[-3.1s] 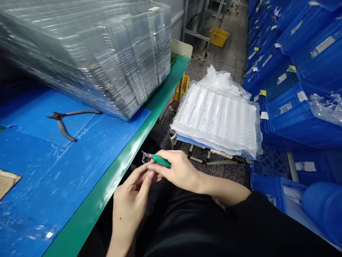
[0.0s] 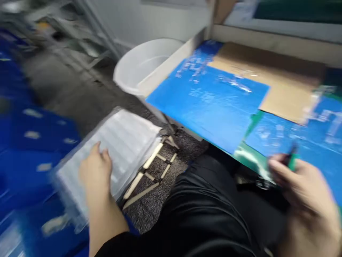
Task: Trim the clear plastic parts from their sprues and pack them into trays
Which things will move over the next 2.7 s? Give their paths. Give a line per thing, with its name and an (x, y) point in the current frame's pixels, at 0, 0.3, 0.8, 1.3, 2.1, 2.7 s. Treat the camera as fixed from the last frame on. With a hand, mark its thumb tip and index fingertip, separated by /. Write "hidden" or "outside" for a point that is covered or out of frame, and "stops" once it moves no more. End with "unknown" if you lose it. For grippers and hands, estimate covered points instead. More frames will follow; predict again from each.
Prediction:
green-handled cutters: (292, 158) (290, 178) (340, 194) (322, 192) outside outside
clear plastic part with sprue: (265, 178) (269, 177) (301, 168) (302, 165) (318, 186) (328, 198)
left hand: (115, 149)/(110, 143) (281, 161)/(274, 156) (311, 173)/(310, 169) (317, 175)/(309, 167) (321, 180)/(314, 193) (339, 195)/(316, 204)
right hand: (263, 161)/(268, 172) (257, 176)/(262, 184) outside/(334, 184) (323, 197)/(323, 179) (341, 201)/outside outside

